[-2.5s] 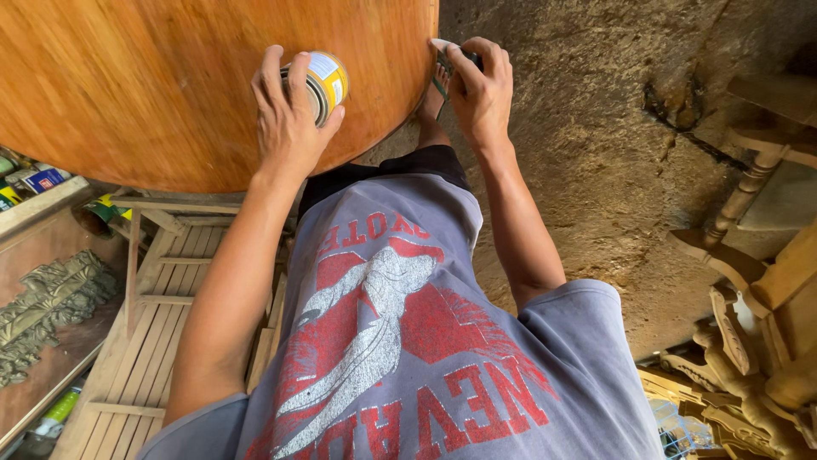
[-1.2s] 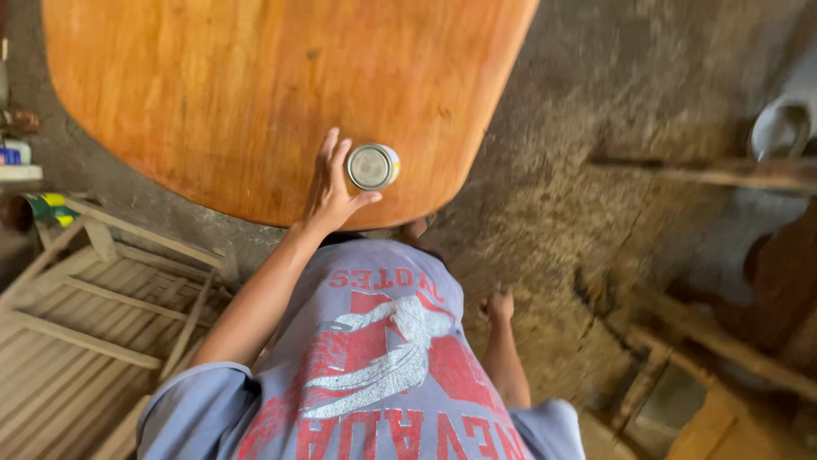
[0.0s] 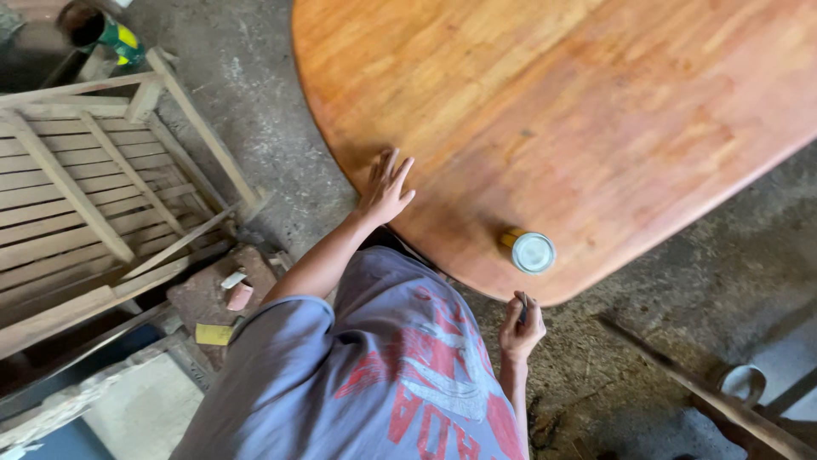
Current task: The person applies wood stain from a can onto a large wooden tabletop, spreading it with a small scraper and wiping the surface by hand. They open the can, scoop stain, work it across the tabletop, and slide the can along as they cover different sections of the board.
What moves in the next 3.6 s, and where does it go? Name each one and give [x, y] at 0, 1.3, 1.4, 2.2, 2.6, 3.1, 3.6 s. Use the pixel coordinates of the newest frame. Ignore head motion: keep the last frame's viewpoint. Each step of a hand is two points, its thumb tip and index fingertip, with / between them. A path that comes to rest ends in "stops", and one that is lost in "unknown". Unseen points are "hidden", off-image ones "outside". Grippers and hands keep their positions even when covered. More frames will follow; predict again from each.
small black-handled scraper knife: [523, 308] [489, 248] [488, 249] [479, 251] [472, 247] [470, 238] [474, 233]
left hand: [415, 191]/[411, 154] [451, 106]/[447, 67] [471, 108]/[470, 70] [469, 96]/[475, 60] [461, 87]/[468, 54] [453, 80]/[465, 48] [453, 76]/[467, 43]
right hand: [520, 300]/[519, 293] [488, 244]/[495, 241] [488, 245]/[496, 242] [479, 251]/[489, 243] [472, 249]/[484, 240] [468, 244]/[484, 234] [471, 238]/[489, 229]

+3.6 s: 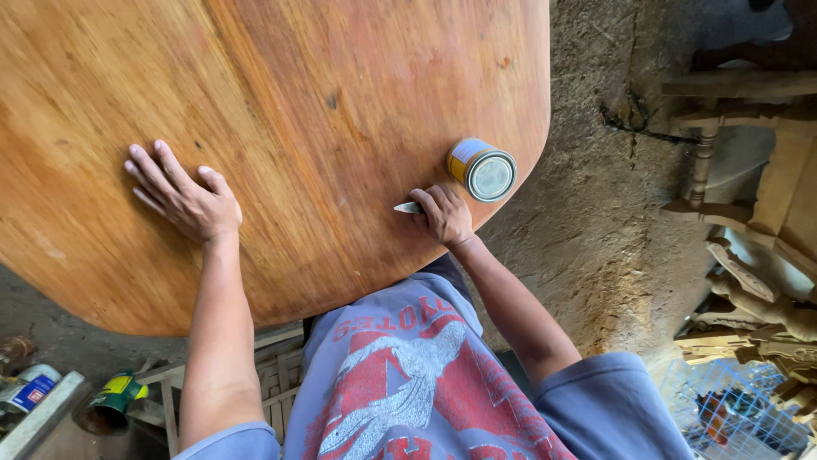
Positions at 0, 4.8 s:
small black-handled scraper knife: [412, 208] [545, 74]
right hand: [416, 211]/[413, 191] [558, 93]/[541, 71]

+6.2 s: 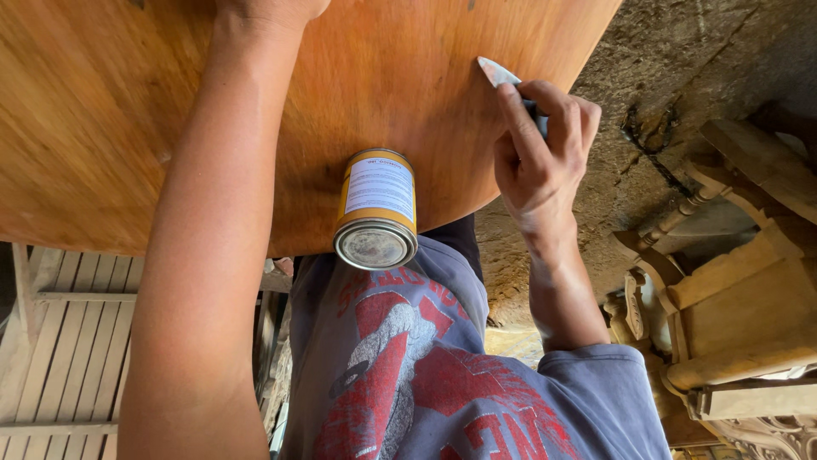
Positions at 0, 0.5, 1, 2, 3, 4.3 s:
yellow wood stain can: [378, 206] [378, 206] [378, 206] [378, 206] [401, 124] outside
round metal can lid: [375, 245] [375, 245] [375, 245] [375, 245] [391, 160] outside
small black-handled scraper knife: [511, 88] [476, 114] [446, 272] [537, 300] [813, 182] outside
right hand: [514, 126]/[501, 85] [498, 156]/[491, 113] [454, 286]/[456, 273] [536, 311]/[545, 299] [805, 195]/[815, 173] unknown

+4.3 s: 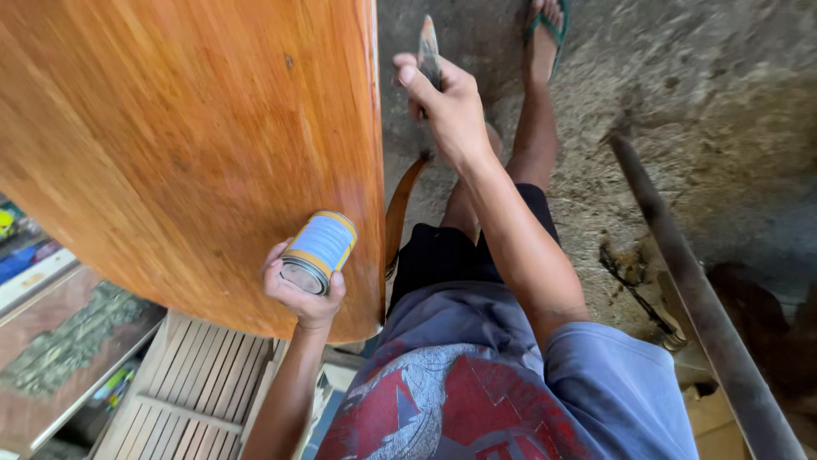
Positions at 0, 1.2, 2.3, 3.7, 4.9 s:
yellow wood stain can: [318, 252] [316, 253] [316, 253] [315, 251] [297, 132]
round metal can lid: [303, 276] [300, 280] [300, 279] [301, 278] [268, 157]
small black-handled scraper knife: [429, 57] [397, 69] [410, 46] [402, 42] [470, 88]
left hand: [340, 273]/[277, 261] [335, 284]/[272, 269] [335, 283]/[274, 267] [338, 282]/[276, 265] [344, 170]/[253, 135]
right hand: [406, 72]/[399, 62] [377, 82]/[378, 84] [387, 54]/[380, 48] [379, 51]/[384, 54] [472, 104]/[469, 89]

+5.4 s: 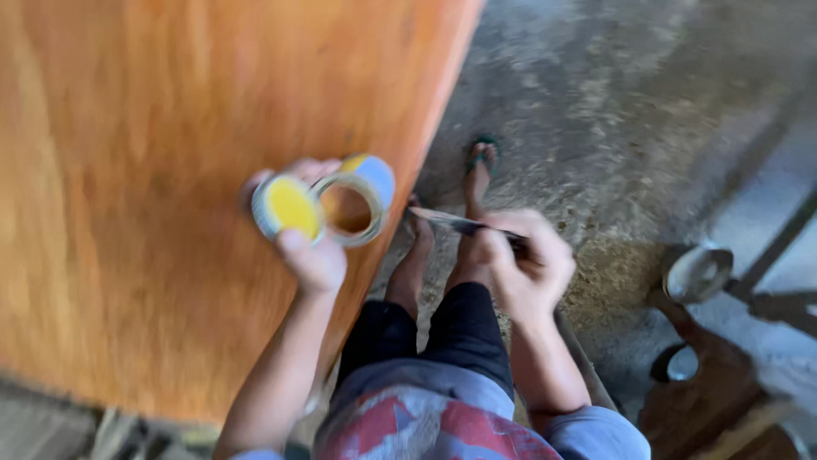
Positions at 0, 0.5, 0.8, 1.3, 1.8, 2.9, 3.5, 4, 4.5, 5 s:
yellow wood stain can: [356, 198] [378, 208] [388, 208] [354, 209] [312, 82] [337, 77] [342, 76] [342, 78] [337, 78] [330, 77]
round metal can lid: [288, 210] [339, 213] [348, 216] [338, 226] [278, 98] [295, 72] [302, 68] [301, 71] [295, 71] [286, 70]
small black-handled scraper knife: [467, 226] [417, 219] [423, 224] [468, 201] [435, 170] [400, 177] [405, 176] [396, 171] [397, 173] [415, 167]
left hand: [287, 234]/[276, 174] [360, 261]/[317, 164] [369, 268]/[328, 172] [379, 245]/[356, 191] [310, 112]/[295, 74] [301, 49]/[308, 31] [308, 51]/[312, 29] [308, 53]/[313, 31] [302, 53]/[307, 31] [294, 51]/[299, 30]
right hand: [487, 232]/[490, 225] [426, 224]/[430, 213] [441, 228]/[449, 219] [469, 215]/[474, 195] [435, 185]/[435, 166] [392, 185]/[399, 166] [397, 183]/[403, 164] [391, 182]/[398, 163] [390, 178]/[396, 160] [416, 182]/[422, 163]

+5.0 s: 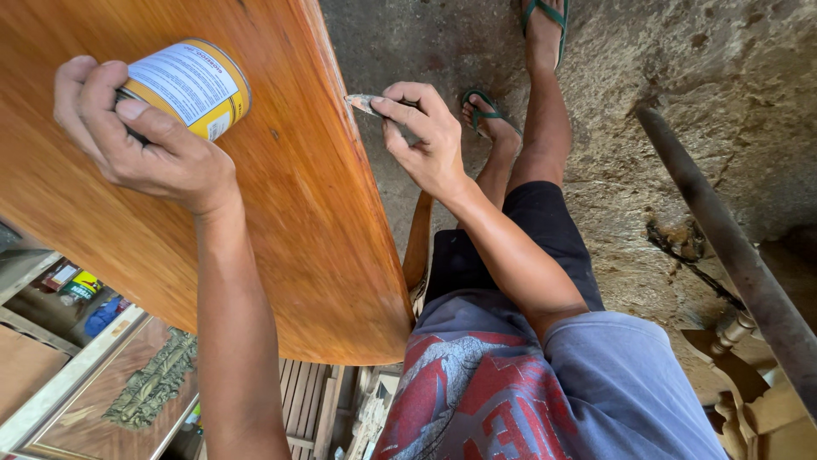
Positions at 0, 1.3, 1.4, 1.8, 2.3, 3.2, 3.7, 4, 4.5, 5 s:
yellow wood stain can: [185, 92] [186, 94] [186, 94] [186, 96] [184, 97] [188, 97] [190, 97] [189, 100] [205, 68] [305, 212]
round metal can lid: [133, 121] [133, 121] [132, 121] [133, 123] [130, 123] [133, 125] [136, 124] [145, 122] [175, 72] [297, 216]
small black-handled scraper knife: [374, 107] [370, 129] [373, 133] [379, 117] [378, 124] [367, 137] [371, 124] [423, 109] [597, 119] [445, 190]
left hand: [116, 103]/[119, 67] [118, 107]/[121, 70] [117, 106]/[121, 72] [117, 107]/[121, 73] [115, 109]/[120, 73] [123, 110]/[123, 75] [126, 108]/[128, 73] [130, 103]/[126, 74] [220, 61]/[117, 37] [326, 209]/[264, 202]
right hand: [388, 121]/[376, 101] [364, 142]/[359, 120] [366, 145]/[361, 123] [386, 131]/[374, 113] [390, 133]/[374, 119] [367, 155]/[365, 128] [367, 144]/[366, 117] [430, 130]/[426, 112] [608, 130]/[609, 105] [462, 206]/[453, 182]

